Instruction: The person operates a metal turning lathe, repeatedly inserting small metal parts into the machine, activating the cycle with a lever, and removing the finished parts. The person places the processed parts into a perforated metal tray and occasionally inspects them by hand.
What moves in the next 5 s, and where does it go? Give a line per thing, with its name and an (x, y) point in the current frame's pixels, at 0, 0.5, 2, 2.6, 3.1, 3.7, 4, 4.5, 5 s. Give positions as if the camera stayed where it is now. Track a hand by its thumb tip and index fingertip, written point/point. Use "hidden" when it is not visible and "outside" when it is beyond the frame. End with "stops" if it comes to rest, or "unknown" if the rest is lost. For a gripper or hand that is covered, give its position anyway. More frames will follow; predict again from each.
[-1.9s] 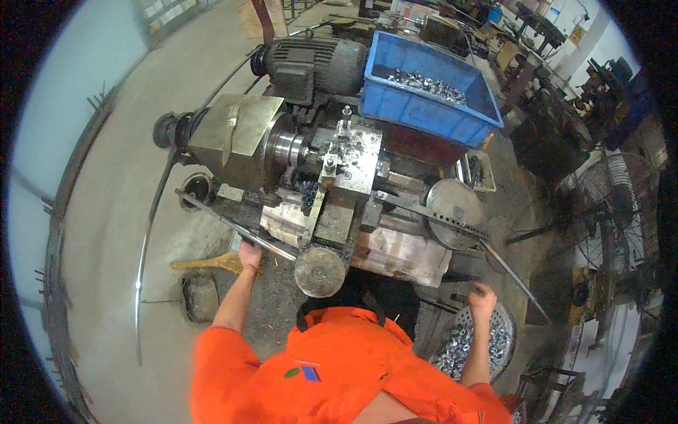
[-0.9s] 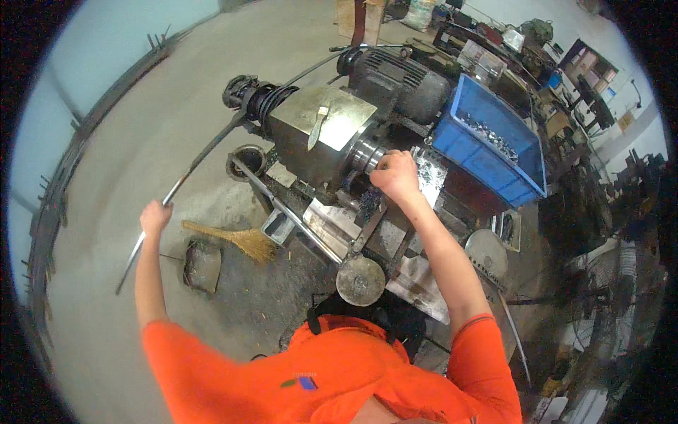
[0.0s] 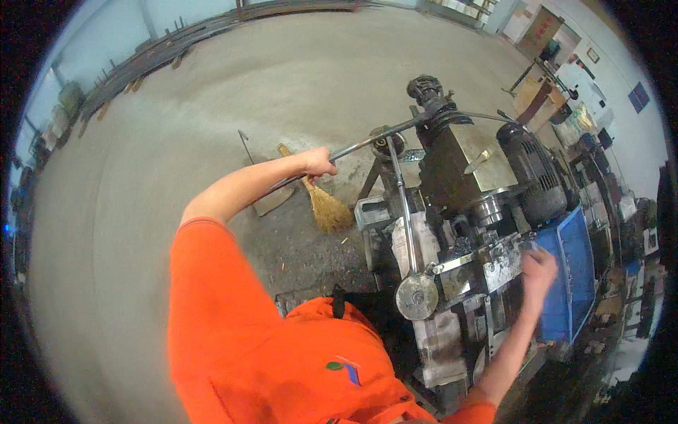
long curved steel lever: (360, 145) (364, 142) (375, 119) (395, 162) (395, 162) (371, 144) (374, 140) (368, 102) (379, 117)
small shiny metal part: hidden hidden outside (477, 347) (466, 311) (489, 234) (489, 232) (496, 239) (491, 230)
left hand: (333, 173)/(327, 174) (341, 163)/(334, 159) (334, 135)/(336, 126) (483, 332)/(469, 351) (464, 316)/(461, 305) (310, 160)/(303, 171) (319, 161)/(313, 152) (314, 107)/(315, 102) (357, 203)/(361, 193)
right hand: (528, 258)/(531, 255) (534, 353)/(549, 338) outside (457, 366)/(468, 350) (451, 338)/(458, 324) (482, 242)/(486, 241) (485, 239)/(487, 238) (491, 248)/(494, 241) (488, 385)/(498, 376)

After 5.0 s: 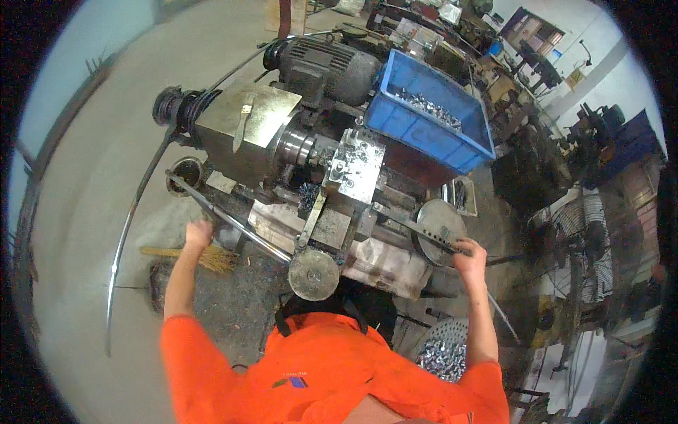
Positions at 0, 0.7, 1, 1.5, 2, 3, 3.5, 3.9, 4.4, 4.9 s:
long curved steel lever: (140, 193) (140, 193) (140, 193) (140, 193) (140, 193) (140, 193) (139, 185) (152, 191) (167, 174) (175, 158)
steel lever with large disc: (498, 310) (452, 309) (433, 311) (449, 308) (485, 297) stops
small shiny metal part: (318, 156) (318, 156) (318, 156) (318, 156) (318, 156) (318, 156) (316, 158) (314, 157) (386, 146) hidden
left hand: (216, 239)/(211, 229) (201, 185)/(202, 194) (198, 187)/(199, 194) (195, 188)/(195, 203) (199, 211)/(195, 213) (210, 240)/(204, 230) (128, 234)/(122, 240) (144, 247)/(138, 250) (166, 231)/(166, 228) (164, 219)/(162, 219)
right hand: (458, 257)/(458, 243) (453, 339)/(455, 337) (422, 348)/(417, 343) (452, 337)/(458, 331) (462, 306)/(482, 293) (436, 252)/(437, 237) (318, 170)/(317, 165) (316, 171)/(313, 164) (388, 156)/(384, 151) (453, 233)/(452, 212)

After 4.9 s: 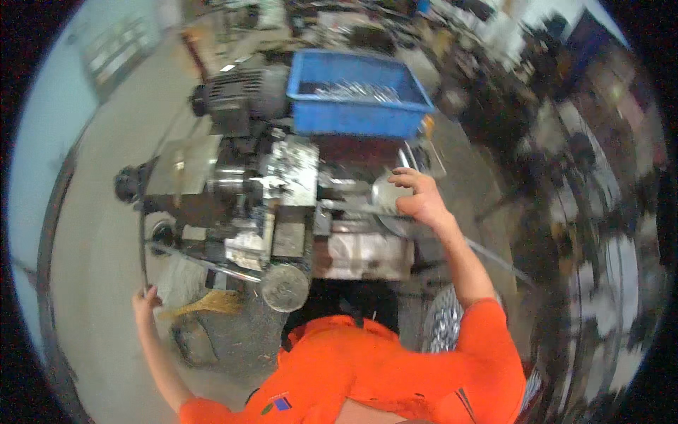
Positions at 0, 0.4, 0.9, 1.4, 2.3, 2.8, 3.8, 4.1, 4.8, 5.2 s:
long curved steel lever: (142, 233) (134, 243) (136, 246) (142, 253) (141, 275) (116, 269) (127, 256) stops
steel lever with large disc: (498, 260) (498, 260) (498, 260) (498, 260) hidden hidden (478, 245) (467, 262) (427, 281) (474, 247)
small shiny metal part: hidden hidden (452, 311) (423, 245) (252, 180) (257, 173) (252, 182) stops
left hand: (154, 288)/(153, 288) (140, 287)/(142, 286) (141, 286)/(142, 287) (153, 291)/(153, 292) (163, 326)/(157, 325) (117, 320)/(116, 320) (198, 279)/(192, 272) (164, 252)/(169, 257) (175, 247)/(177, 257) (180, 245)/(184, 255)
right hand: (402, 200)/(394, 180) (471, 307)/(471, 301) (448, 324)/(450, 317) (434, 268)/(421, 253) (253, 188)/(253, 184) (248, 183)/(255, 177) (471, 250)/(474, 236) (477, 281)/(483, 276) (428, 319)/(424, 314) (483, 260)/(491, 246)

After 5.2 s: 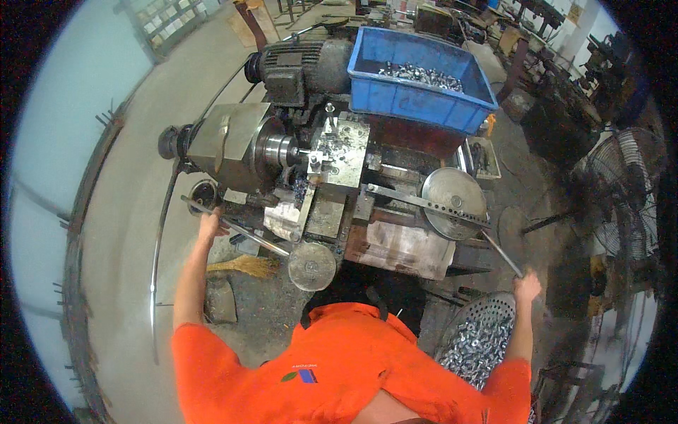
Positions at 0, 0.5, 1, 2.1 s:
left hand: (219, 204)/(222, 215) (246, 242)/(233, 240) (250, 248)/(240, 243) (174, 268)/(167, 273)
right hand: (518, 281)/(529, 268) (465, 301)/(473, 285) (471, 262)/(472, 248) (292, 171)/(295, 162)

